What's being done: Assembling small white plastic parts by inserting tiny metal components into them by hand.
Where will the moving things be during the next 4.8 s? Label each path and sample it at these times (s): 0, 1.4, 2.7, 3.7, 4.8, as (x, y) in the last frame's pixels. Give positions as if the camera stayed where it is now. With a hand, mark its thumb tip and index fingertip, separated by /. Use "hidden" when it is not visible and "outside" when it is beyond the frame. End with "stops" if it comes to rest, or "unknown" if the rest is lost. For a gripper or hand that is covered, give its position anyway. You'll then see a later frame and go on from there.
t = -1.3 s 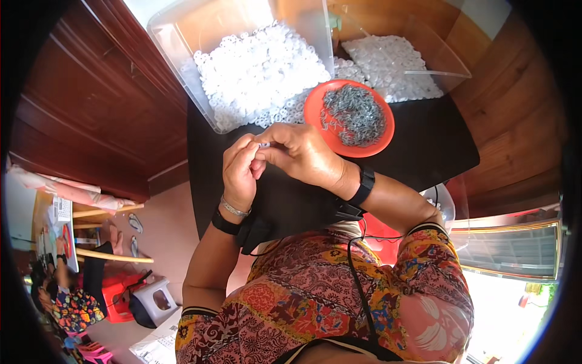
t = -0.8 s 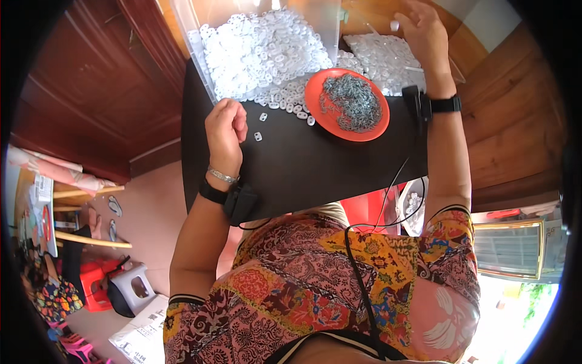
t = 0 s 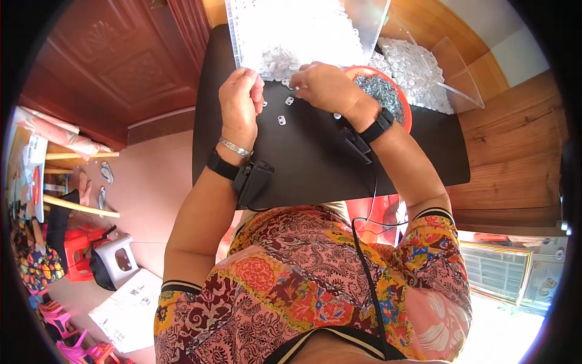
left hand: (252, 73)/(259, 84) (291, 101)/(290, 108) (280, 91)/(281, 100) (288, 94)/(288, 107) (295, 99)/(295, 109)
right hand: (300, 92)/(299, 87) (297, 95)/(292, 89) (359, 75)/(357, 71) (359, 99)/(360, 96) (306, 86)/(302, 98)

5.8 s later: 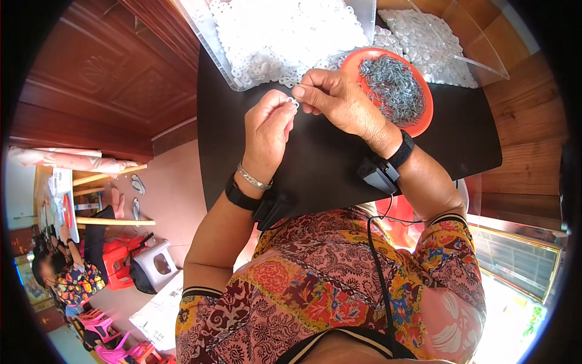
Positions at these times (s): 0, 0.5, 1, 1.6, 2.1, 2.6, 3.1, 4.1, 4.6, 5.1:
white two-hole plastic piece: (293, 103) (292, 103) (260, 88) (226, 80) (237, 84) (242, 85) (246, 86) (272, 98) (272, 95) (280, 100)
white two-hole plastic piece: hidden hidden hidden (260, 111) (321, 115) (321, 115) (321, 115) hidden hidden hidden
tiny metal pin: (293, 96) (291, 99) hidden hidden hidden hidden hidden hidden (274, 89) (283, 96)
left hand: (289, 103)/(293, 115) (290, 104)/(294, 117) (254, 89)/(260, 95) (222, 83)/(226, 86) (230, 83)/(235, 88) (236, 84)/(241, 88) (241, 84)/(246, 88) (264, 97)/(274, 101) (265, 96)/(274, 103) (276, 101)/(281, 108)
right hand: (296, 91)/(302, 103) (294, 94)/(304, 106) (305, 74)/(306, 80) (275, 114)/(270, 103) (311, 85)/(312, 82) (306, 85)/(308, 78) (296, 95)/(294, 88) (297, 90)/(291, 88) stops

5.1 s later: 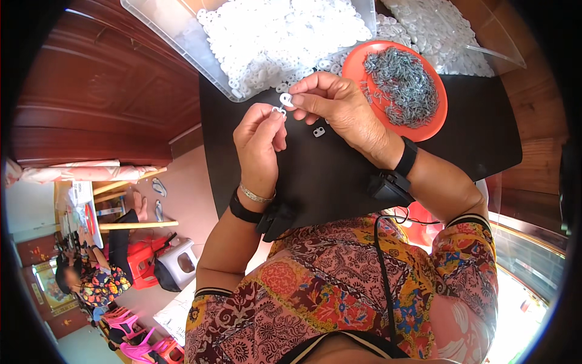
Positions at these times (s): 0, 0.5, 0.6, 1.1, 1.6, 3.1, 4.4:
white two-hole plastic piece: (279, 111) (281, 113) (281, 113) (283, 113) (284, 114) (292, 117) hidden
white oval plastic cap: (286, 99) (287, 100) (287, 100) (288, 100) (287, 103) (292, 113) hidden
left hand: (275, 112)/(281, 119) (278, 114)/(282, 123) (278, 114)/(282, 123) (279, 114)/(284, 123) (280, 114)/(285, 124) (279, 110)/(290, 124) (274, 114)/(289, 132)
right hand: (297, 99)/(291, 95) (297, 101)/(294, 96) (297, 101)/(294, 97) (297, 101)/(294, 96) (296, 104)/(292, 100) (292, 130)/(287, 110) (292, 131)/(291, 122)

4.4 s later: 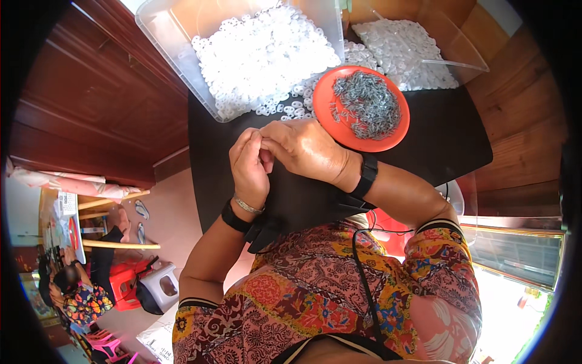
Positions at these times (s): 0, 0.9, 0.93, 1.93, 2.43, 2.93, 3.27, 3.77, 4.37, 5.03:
white two-hole plastic piece: (292, 148) (292, 148) (292, 148) (268, 124) (269, 131) (270, 131) (266, 129) (269, 131) (275, 134) (275, 135)
tiny metal pin: hidden hidden hidden hidden hidden hidden hidden (271, 116) (272, 128) (273, 127)
left hand: (253, 132)/(266, 148) (236, 119)/(247, 130) (236, 119)/(247, 130) (269, 126)/(275, 134) (265, 129)/(269, 141) (266, 130)/(270, 141) (263, 127)/(268, 138) (265, 130)/(271, 141) (271, 135)/(272, 145) (269, 134)/(273, 145)
right hand: (269, 146)/(268, 138) (315, 107)/(309, 102) (309, 124)/(304, 119) (280, 118)/(277, 115) (352, 100)/(351, 96) (353, 115)/(349, 116) (347, 101)/(340, 98) (273, 110)/(275, 114) (269, 121)/(277, 131) (274, 122)/(282, 131)

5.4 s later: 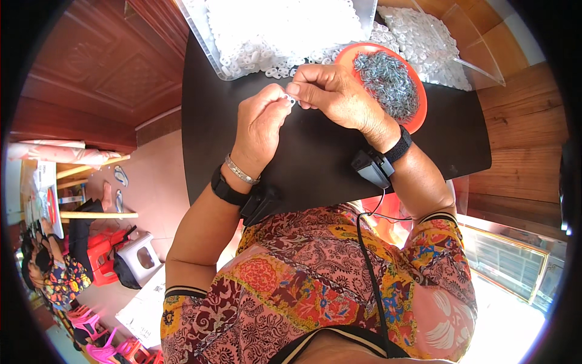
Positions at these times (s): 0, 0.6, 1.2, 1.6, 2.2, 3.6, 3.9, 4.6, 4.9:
white two-hole plastic piece: (291, 100) (292, 101) (274, 90) (269, 88) (256, 85) (278, 95) (282, 97) (278, 95) (278, 93)
white oval plastic cap: (304, 100) (304, 100) (304, 100) (297, 99) (285, 95) (288, 81) (286, 82) (279, 86) (279, 88)
tiny metal pin: (289, 95) (289, 96) (274, 83) (269, 81) (256, 77) (279, 88) (282, 91) hidden hidden
left hand: (285, 103)/(285, 112) (286, 99)/(285, 116) (269, 89)/(273, 102) (266, 86)/(270, 99) (249, 86)/(254, 94) (272, 95)/(278, 106) (276, 96)/(279, 111) (274, 92)/(280, 105) (274, 93)/(282, 105)
right hand: (290, 88)/(300, 101) (291, 89)/(299, 101) (312, 63)/(309, 61) (305, 103)/(301, 98) (292, 96)/(281, 86) (295, 79)/(287, 75) (294, 82)/(285, 77) (284, 104)/(279, 85) (282, 105)/(277, 86)

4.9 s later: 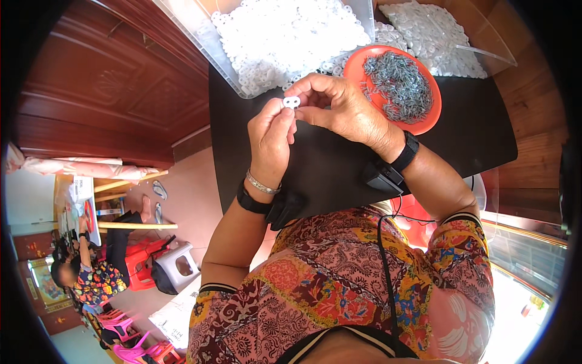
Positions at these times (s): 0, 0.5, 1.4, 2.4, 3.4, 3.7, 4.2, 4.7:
left hand: (287, 107)/(296, 117) (284, 104)/(295, 114) (285, 107)/(296, 119) (285, 104)/(295, 112) (280, 102)/(293, 111) (273, 102)/(286, 111) (285, 103)/(296, 117) (284, 110)/(293, 126)
right hand: (296, 117)/(289, 100) (298, 121)/(290, 102) (300, 118)/(297, 110) (297, 118)/(291, 99) (293, 120)/(283, 99) (294, 118)/(285, 100) (297, 118)/(290, 101) (299, 125)/(302, 116)

